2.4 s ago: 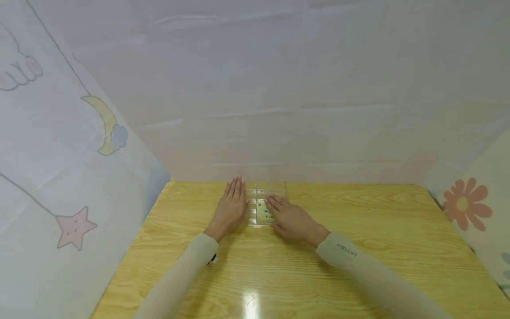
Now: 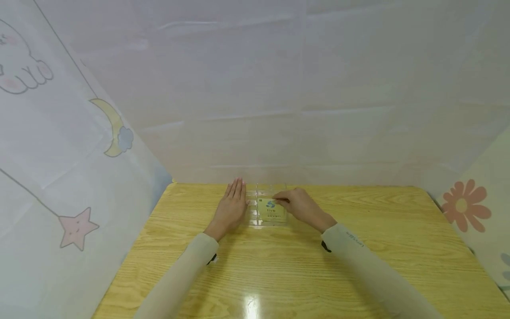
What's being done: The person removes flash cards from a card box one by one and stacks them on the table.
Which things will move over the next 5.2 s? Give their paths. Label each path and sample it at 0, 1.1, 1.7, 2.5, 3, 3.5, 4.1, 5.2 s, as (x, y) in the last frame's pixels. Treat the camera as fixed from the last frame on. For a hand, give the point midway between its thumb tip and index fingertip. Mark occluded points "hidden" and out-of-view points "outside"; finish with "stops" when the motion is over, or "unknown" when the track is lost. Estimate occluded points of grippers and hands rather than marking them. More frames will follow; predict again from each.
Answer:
yellow flash card with blue 5: (271, 209) (286, 197) (304, 203) (320, 218) (319, 223) stops
right hand: (279, 203) (305, 192) (324, 195) (334, 207) (332, 212) stops

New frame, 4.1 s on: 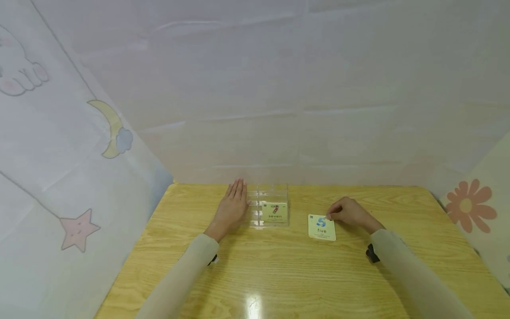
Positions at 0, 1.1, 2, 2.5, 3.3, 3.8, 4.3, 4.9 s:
right hand: (333, 219) (332, 216) (326, 208) (318, 206) (303, 207) (293, 209) (287, 213) (282, 217)

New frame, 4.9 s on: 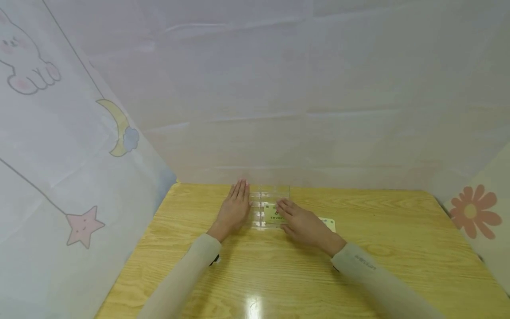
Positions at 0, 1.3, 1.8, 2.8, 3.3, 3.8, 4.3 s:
right hand: (284, 218) (284, 218) (286, 213) (284, 216) (284, 214) (285, 208) (288, 206)

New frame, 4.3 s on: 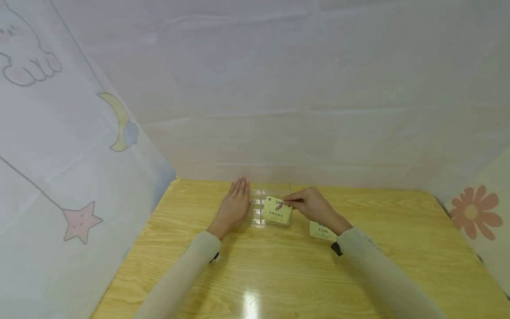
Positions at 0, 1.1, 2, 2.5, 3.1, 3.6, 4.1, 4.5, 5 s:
yellow flash card with purple 7: (277, 210) (301, 213) (320, 218) (323, 221) (322, 224) stops
right hand: (290, 204) (318, 204) (338, 206) (341, 210) (338, 214) (337, 216) (335, 217) (336, 215) (338, 211)

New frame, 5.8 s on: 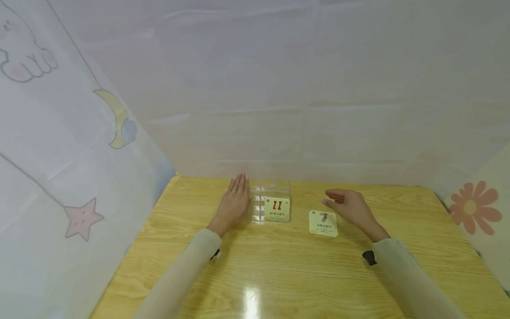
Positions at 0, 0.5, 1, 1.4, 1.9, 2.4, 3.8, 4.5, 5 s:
right hand: (331, 197) (322, 194) (312, 196) (305, 199) (294, 207) (289, 209) (284, 212) (285, 212) (286, 207)

